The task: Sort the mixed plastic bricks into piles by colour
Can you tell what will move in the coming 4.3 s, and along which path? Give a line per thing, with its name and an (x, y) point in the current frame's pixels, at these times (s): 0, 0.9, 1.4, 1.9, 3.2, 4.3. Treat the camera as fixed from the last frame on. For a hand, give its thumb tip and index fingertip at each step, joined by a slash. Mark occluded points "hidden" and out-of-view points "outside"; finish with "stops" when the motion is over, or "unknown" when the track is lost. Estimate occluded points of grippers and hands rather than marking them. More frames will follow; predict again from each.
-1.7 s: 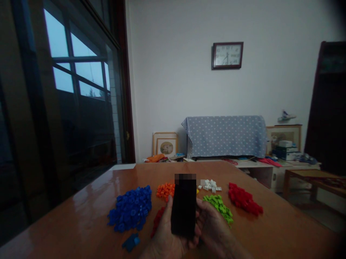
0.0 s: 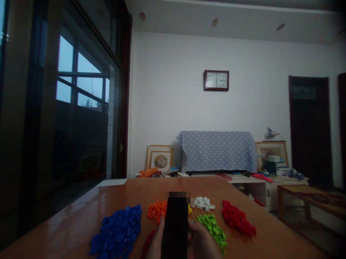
left hand: (169, 212)/(183, 219) (165, 221)/(193, 237) (166, 222)/(190, 238) (168, 221)/(188, 226) (169, 221)/(190, 226) (165, 219)/(186, 221)
right hand: (188, 220)/(186, 232) (191, 221)/(188, 242) (187, 227)/(180, 230) (179, 239)/(180, 226) unknown

